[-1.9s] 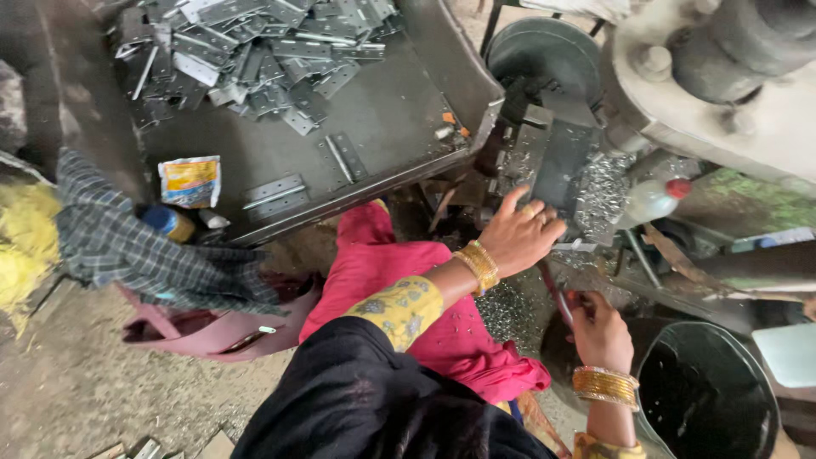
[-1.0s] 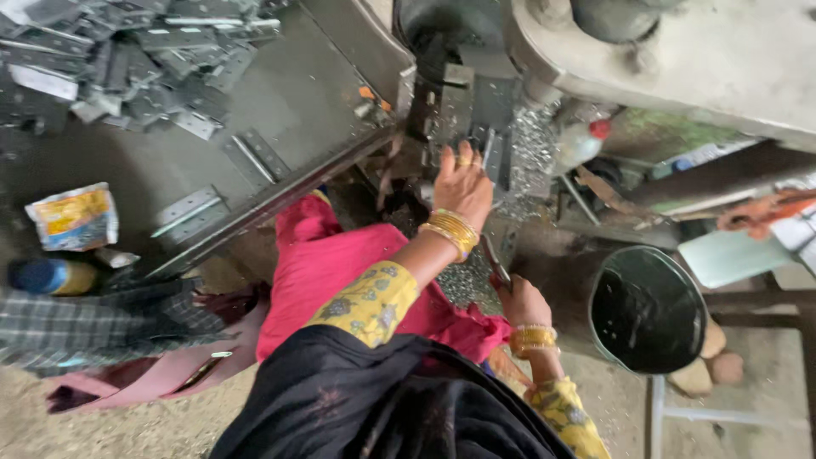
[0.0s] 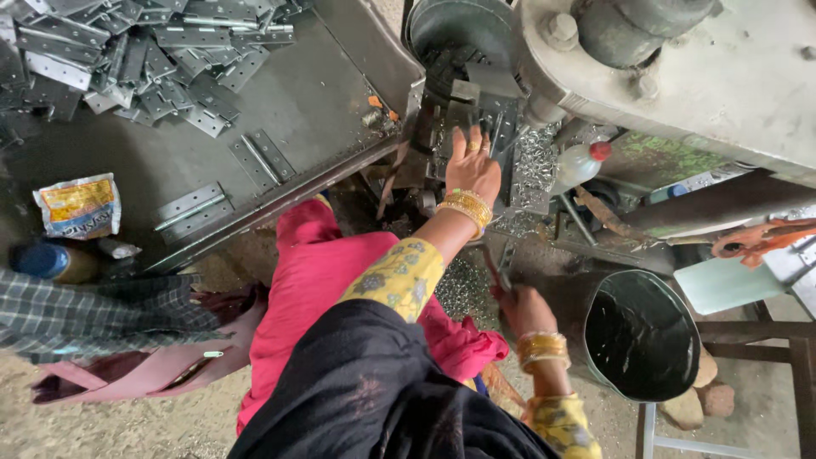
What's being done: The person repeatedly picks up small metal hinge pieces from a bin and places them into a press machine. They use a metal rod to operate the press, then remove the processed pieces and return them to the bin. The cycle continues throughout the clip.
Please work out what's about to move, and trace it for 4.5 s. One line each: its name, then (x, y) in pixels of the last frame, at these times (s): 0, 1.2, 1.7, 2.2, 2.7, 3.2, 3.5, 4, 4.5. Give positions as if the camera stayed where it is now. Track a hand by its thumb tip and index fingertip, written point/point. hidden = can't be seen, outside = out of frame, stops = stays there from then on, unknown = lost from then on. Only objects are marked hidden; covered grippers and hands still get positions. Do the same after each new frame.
metal press lever rod: (495, 270) (518, 277) (518, 277) (504, 258) (514, 254) (506, 270) (502, 280) (496, 270) (506, 274)
steel hinge: (497, 130) (510, 113) (510, 113) (510, 113) (510, 113) (510, 113) (510, 113) hidden hidden
steel hinge: (192, 212) (202, 170) (226, 174) (484, 131) (507, 160) (523, 148) (517, 147) (524, 125) (547, 109)
left hand: (483, 175)/(481, 168) (202, 174)/(206, 161) (237, 178)/(222, 161) (484, 168)/(481, 170) (485, 194)/(483, 195) (498, 182)/(495, 177) (499, 173)/(497, 159) (494, 166)/(495, 149) (508, 153)/(507, 145)
right hand: (495, 295)/(506, 306) (567, 265)/(562, 266) (555, 257)/(556, 262) (528, 270)/(540, 259) (525, 272)/(536, 259) (509, 278)/(512, 301) (516, 283)/(518, 301) (510, 281)/(508, 307) (515, 282)/(509, 296)

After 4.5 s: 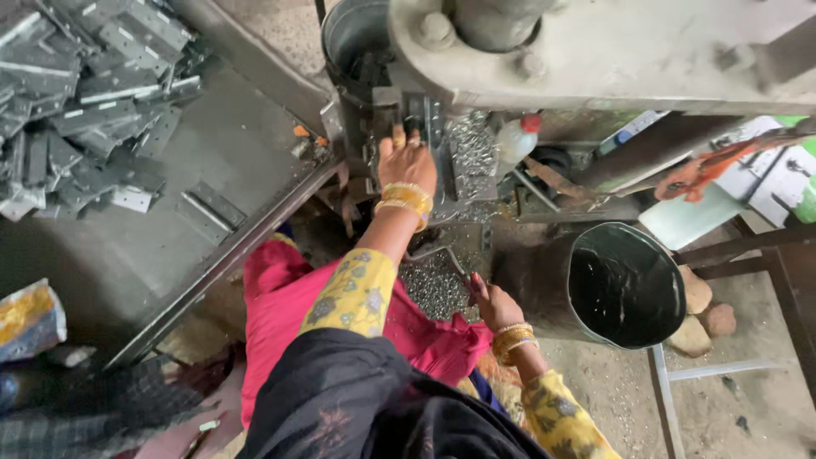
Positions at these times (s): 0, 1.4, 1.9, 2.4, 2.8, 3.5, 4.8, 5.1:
metal press lever rod: (462, 274) (452, 257) (454, 293) (456, 276) (461, 280) (465, 262) (467, 255) (467, 255)
steel hinge: (425, 121) (424, 172) (421, 180) (412, 162) (413, 151) (408, 124) stops
steel hinge: (210, 213) (210, 213) (210, 213) (210, 213) (210, 213) (210, 213) (352, 170) (427, 185)
left hand: (421, 163)/(420, 154) (416, 194)/(406, 181) (430, 204)/(418, 187) (424, 191)/(415, 179) (426, 180)/(417, 167) (418, 176)/(415, 163) (344, 184)/(336, 165) (431, 210)/(422, 194)
right hand: (470, 280)/(472, 294) (464, 272)/(479, 274) (454, 311)/(462, 324) (459, 295)/(472, 292) (465, 297)/(477, 300) (473, 290)/(485, 293) (488, 240)/(500, 235) (487, 245)/(496, 237)

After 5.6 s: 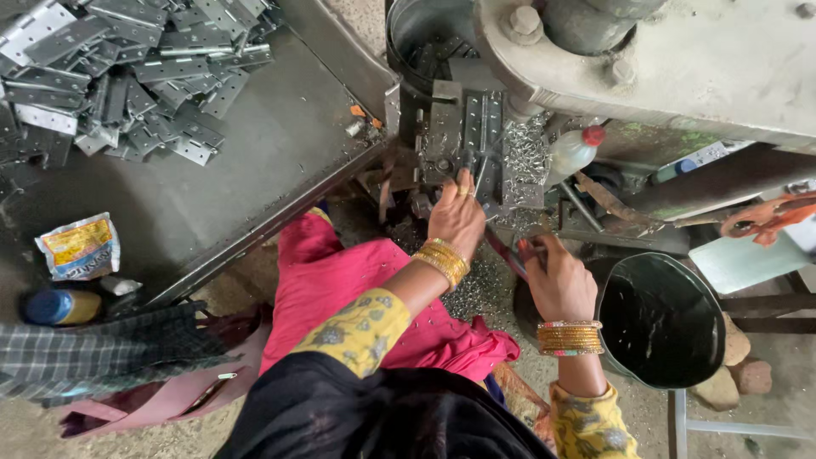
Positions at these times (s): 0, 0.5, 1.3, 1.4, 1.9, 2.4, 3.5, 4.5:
metal press lever rod: (505, 252) (496, 275) (497, 283) (501, 276) (490, 281) (495, 282) (504, 281) (492, 281)
steel hinge: (477, 179) (475, 173) (471, 169) (476, 160) (480, 135) (479, 126) (477, 169) (478, 152)
left hand: (466, 219)/(455, 214) (468, 204)/(464, 188) (461, 199)/(459, 201) (469, 191)/(462, 194) (471, 163)/(469, 156) (467, 162)/(466, 148) (475, 199)/(467, 198) (468, 185)/(464, 176)
right hand: (530, 254)/(536, 244) (515, 279)/(517, 301) (512, 280)/(513, 306) (515, 292)/(514, 316) (512, 284)/(512, 316) (509, 288)/(506, 303) (523, 267)/(528, 271) (507, 287)/(505, 321)

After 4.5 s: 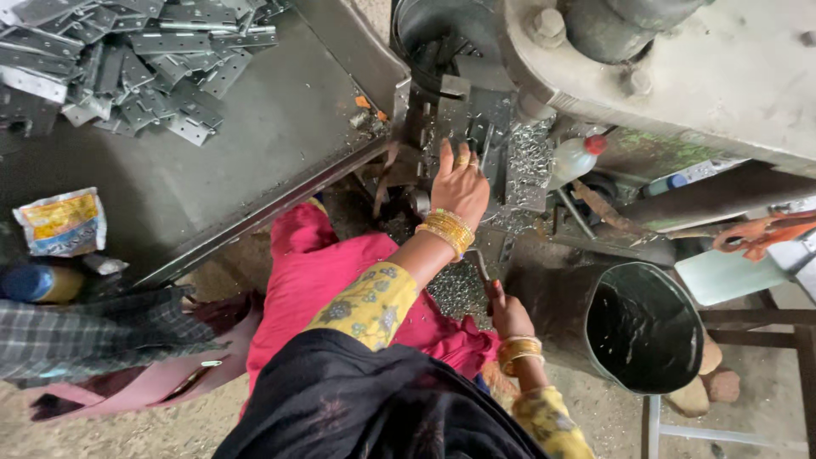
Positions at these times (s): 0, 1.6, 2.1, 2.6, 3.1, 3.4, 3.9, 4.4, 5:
metal press lever rod: (487, 278) (522, 263) (522, 263) (522, 263) (522, 263) (522, 263) (522, 263) (510, 270) (504, 278)
steel hinge: (486, 147) (489, 126) stops
steel hinge: hidden hidden hidden hidden (211, 172) (225, 172) (502, 181) (488, 178) (493, 157)
steel hinge: hidden (275, 140) (277, 175) stops
steel hinge: hidden hidden (219, 83) (257, 102) stops
steel hinge: hidden hidden hidden (85, 107) (149, 188) stops
left hand: (474, 179)/(470, 170) (271, 152)/(258, 139) (209, 90)/(199, 81) (140, 97)/(122, 76) (215, 189)/(203, 198) (195, 156)/(185, 146) (497, 163)/(501, 152) (481, 205)/(476, 202) (483, 193)/(476, 190)
right hand: (501, 285)/(496, 318) (586, 239)/(583, 232) unknown

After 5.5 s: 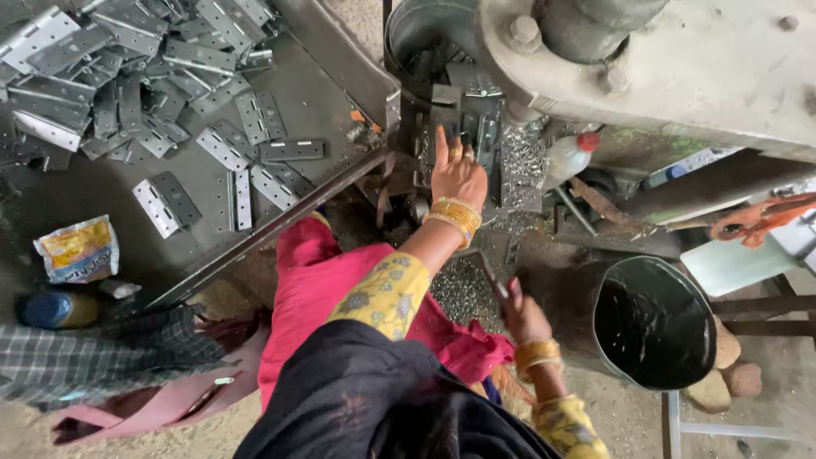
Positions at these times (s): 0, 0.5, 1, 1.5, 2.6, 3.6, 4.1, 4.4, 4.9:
metal press lever rod: (493, 278) (486, 282) (511, 278) (497, 259) (507, 278) (492, 274) (538, 284) stops
steel hinge: (481, 138) (479, 126) (501, 206) (477, 193) (481, 149) (479, 129) (473, 131) stops
steel hinge: (292, 150) (292, 150) (292, 150) (292, 150) (292, 150) (292, 150) (308, 150) (321, 142) (428, 224)
left hand: (467, 174)/(465, 172) (468, 162)/(467, 151) (478, 215)/(481, 197) (459, 216)/(459, 213) (476, 192)/(470, 189) (479, 172)/(474, 164) (293, 154)/(298, 142) (302, 142)/(302, 142) (424, 249)/(427, 218)
right hand: (510, 283)/(513, 303) (498, 288)/(499, 313) (564, 255)/(553, 248) (520, 257)/(533, 250) (524, 285)/(521, 315) (498, 289)/(495, 316) (583, 269)/(570, 257) (576, 254)/(558, 246) (435, 271)/(448, 229)

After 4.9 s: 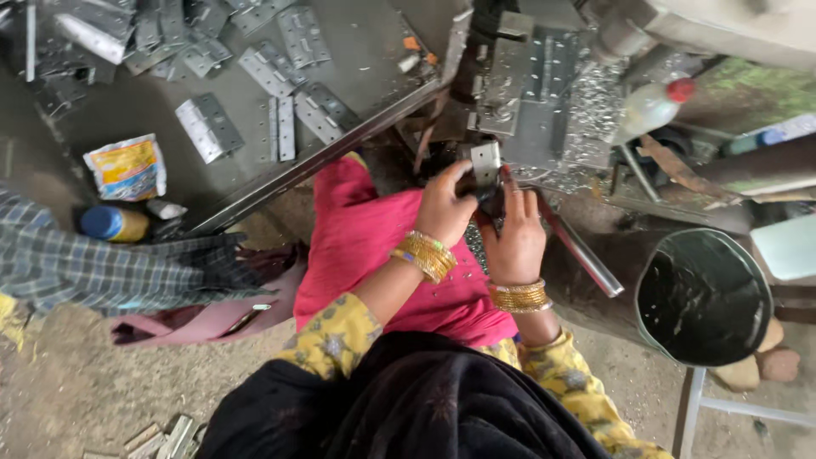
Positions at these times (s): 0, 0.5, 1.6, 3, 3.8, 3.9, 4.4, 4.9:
metal press lever rod: (576, 249) (576, 249) (536, 240) (537, 236) (552, 222) (548, 214) (530, 233) (535, 234)
steel hinge: (485, 166) (530, 162) (549, 104) (565, 63) (548, 132) (543, 136) (546, 109) (544, 103)
left hand: (475, 194)/(482, 160) (503, 169)/(501, 152) (530, 143)/(526, 132) (535, 108)/(534, 98) (524, 161)/(528, 148) (518, 164)/(520, 155) (531, 150)/(523, 145) (530, 147)/(521, 145)
right hand: (485, 217)/(507, 172) (544, 213)/(561, 176) (531, 250)/(542, 260) (538, 260)/(548, 257) (579, 234)/(582, 235) (579, 225)/(585, 220) (546, 249)/(551, 270) (542, 261)/(550, 276)

